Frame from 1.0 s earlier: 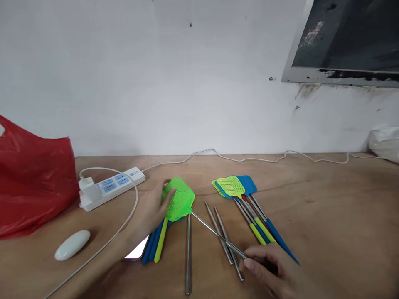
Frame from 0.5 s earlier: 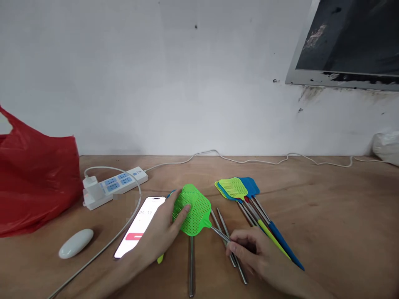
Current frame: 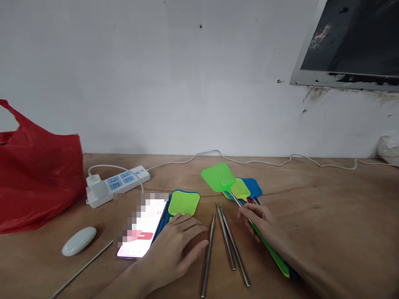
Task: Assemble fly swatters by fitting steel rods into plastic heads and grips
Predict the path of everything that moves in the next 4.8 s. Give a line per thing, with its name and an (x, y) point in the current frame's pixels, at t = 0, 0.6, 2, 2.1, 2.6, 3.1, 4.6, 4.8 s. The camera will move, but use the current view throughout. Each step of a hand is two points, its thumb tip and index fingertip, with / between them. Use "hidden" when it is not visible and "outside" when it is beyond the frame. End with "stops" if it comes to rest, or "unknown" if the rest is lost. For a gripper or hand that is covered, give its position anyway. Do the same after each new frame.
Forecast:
yellow-green swatter head: (184, 203) (184, 203) (191, 204) stops
yellow-green grip: (169, 248) (169, 248) (169, 248) (169, 248) (170, 237) (174, 237) (187, 251) (187, 251)
steel rod: (235, 248) (235, 248) (256, 245) (253, 244) (251, 234) (242, 223) (210, 240) (210, 243)
left hand: (205, 242)/(207, 245) (201, 242)/(201, 253) (182, 213)/(180, 210) (178, 212)/(171, 218) (178, 223)/(165, 233) (179, 226)/(171, 236) (202, 248)/(199, 256) (199, 250)/(192, 260)
right hand: (238, 207)/(239, 220) (243, 213)/(239, 210) (244, 230)/(248, 236) (243, 231)/(247, 236) (242, 215)/(245, 222) (242, 207)/(243, 217) (227, 233)/(226, 237) (231, 210)/(227, 214)

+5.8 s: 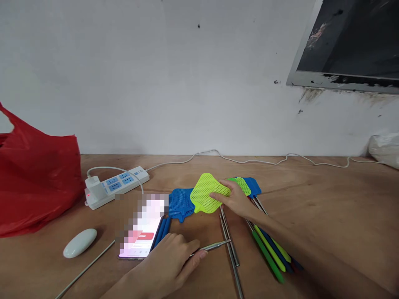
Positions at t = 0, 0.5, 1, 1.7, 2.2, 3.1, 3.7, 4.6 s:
yellow-green swatter head: (209, 194) (238, 199) (236, 201) (232, 208) (234, 211) (256, 237) (278, 262) (258, 221)
steel rod: (210, 248) (203, 233) (202, 232) (199, 235) (200, 236) (213, 248) (214, 252) (210, 241)
left hand: (204, 251)/(191, 268) (201, 240)/(192, 259) (199, 239)/(193, 253) (197, 240)/(191, 255) (200, 241)/(191, 255) (206, 258)/(199, 263) (205, 258)/(196, 264) (192, 251)/(184, 262)
right hand: (208, 193)/(209, 191) (238, 195)/(240, 195) (236, 199)/(237, 201) (233, 214)/(233, 208) (236, 203)/(236, 185) (225, 254)/(233, 260) (219, 262)/(229, 270) (241, 222)/(236, 210)

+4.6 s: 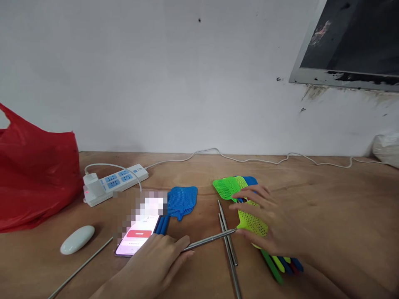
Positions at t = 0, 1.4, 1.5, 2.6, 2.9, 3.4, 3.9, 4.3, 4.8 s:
yellow-green swatter head: (256, 223) (241, 195) (234, 186) (222, 189) (219, 195) stops
yellow-green grip: hidden (177, 247) (179, 245) (253, 259) (265, 266) stops
steel rod: (207, 241) (201, 224) (201, 218) (234, 221) (238, 224) stops
steel rod: (228, 233) (228, 233) (228, 233) (228, 233) (228, 233) (231, 239) (242, 248) (239, 234) (238, 231)
blue grip: (163, 228) (163, 228) (163, 228) hidden hidden hidden hidden hidden (173, 235)
left hand: (189, 250)/(181, 261) (194, 237)/(191, 255) (196, 236)/(195, 252) (185, 229)/(191, 218) (186, 230)/(186, 210) (173, 219)/(174, 220) (177, 224)/(178, 230) (172, 222)/(171, 225) (176, 225)/(176, 227)
right hand: (239, 222)/(235, 209) (255, 184)/(247, 186) (247, 189)/(235, 192) (235, 210)/(234, 209) (240, 210)/(233, 203) (228, 218)/(233, 224) (234, 228)/(238, 231) (234, 211)/(242, 219) (232, 207)/(236, 214)

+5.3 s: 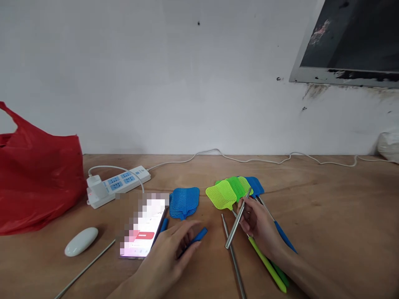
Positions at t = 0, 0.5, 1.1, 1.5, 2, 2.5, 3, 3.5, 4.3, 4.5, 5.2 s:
steel rod: (238, 218) (231, 215) (222, 223) (223, 227) (227, 222) (240, 221) (238, 221) (237, 221) (236, 221) (238, 221) (242, 220)
blue swatter head: (185, 202) (185, 202) (185, 202) (185, 202) (185, 202) (190, 222) (199, 278) (200, 275) (197, 271) (197, 268) (191, 272)
blue grip: (190, 244) (189, 251) (188, 248) (191, 251) (202, 259) (248, 268) (253, 269) (253, 270) (254, 270) (256, 269) (260, 266)
left hand: (196, 240)/(202, 230) (201, 245)/(201, 247) (199, 243)/(202, 243) (206, 246)/(203, 251) (203, 239)/(207, 241) (193, 228)/(193, 211) (203, 248)/(200, 236) (214, 286)/(191, 256) (210, 298)/(193, 243) (209, 282)/(191, 244) (209, 272)/(202, 238)
right hand: (243, 197)/(241, 209) (242, 199)/(235, 207) (227, 218)/(222, 223) (225, 225)/(222, 232) (229, 218)/(224, 224) (235, 206)/(232, 220) (232, 208)/(229, 220) (231, 208)/(228, 220) (231, 208)/(228, 221) (232, 208)/(230, 220) (235, 206)/(232, 220)

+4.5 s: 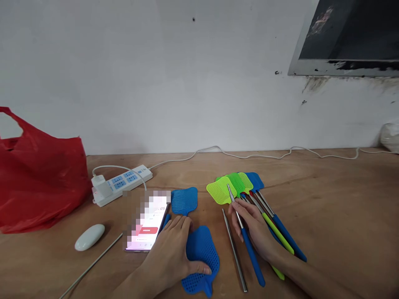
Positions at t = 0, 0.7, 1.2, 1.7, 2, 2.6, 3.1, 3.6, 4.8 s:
steel rod: (237, 214) (239, 213) (237, 211) (236, 211) (238, 199) (232, 208) (231, 214) (232, 220) (231, 232)
blue swatter head: (199, 259) (194, 263) (193, 264) (192, 244) (188, 222) (189, 230) (188, 237) (188, 243) (166, 219)
blue grip: (253, 257) (256, 255) (262, 253) (267, 250) (269, 198) (264, 202) (260, 201) (261, 207) (292, 240)
left hand: (211, 272)/(194, 238) (210, 262)/(203, 232) (211, 254)/(200, 234) (191, 221)/(192, 223) (182, 214)/(186, 215) (182, 209)/(184, 208) (185, 210)/(188, 212) (186, 211)/(189, 216) (194, 223)/(198, 235)
right hand: (231, 202)/(230, 214) (234, 200)/(231, 214) (231, 202)/(223, 210) (229, 204)/(221, 202) (240, 204)/(226, 198) (238, 209)/(223, 206) (234, 213)/(225, 213) (230, 220)/(221, 219) (244, 232)/(257, 250)

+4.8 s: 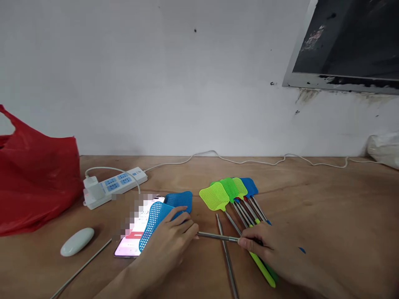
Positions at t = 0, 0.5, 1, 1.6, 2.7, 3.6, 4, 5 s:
steel rod: (224, 238) (227, 235) (227, 250) (230, 247) (234, 243) (232, 222) hidden hidden
steel rod: (227, 257) (227, 257) (227, 257) (227, 257) (227, 257) (227, 257) (227, 254) (233, 241)
blue swatter head: (160, 224) (160, 227) (167, 225) (163, 225) (188, 223) (211, 191) (207, 194) (207, 194)
blue swatter head: (179, 202) (179, 202) (179, 202) (179, 202) (179, 202) (179, 202) (179, 202) (191, 218)
blue grip: (284, 248) (286, 236) (303, 274) (307, 268) hidden (251, 259) stops
left hand: (188, 229)/(192, 241) (194, 233)/(194, 243) (194, 241)/(200, 253) (198, 239)/(201, 240) (192, 211)/(186, 205) (188, 232)/(193, 229) (184, 230)/(184, 215) (173, 219)/(175, 218)
right hand: (238, 239)/(250, 257) (245, 237)/(240, 237) (230, 248)/(241, 269) (239, 251)/(240, 258) (229, 244)/(241, 260) (230, 219)/(229, 218) (221, 231)/(229, 238) (221, 217)/(224, 219)

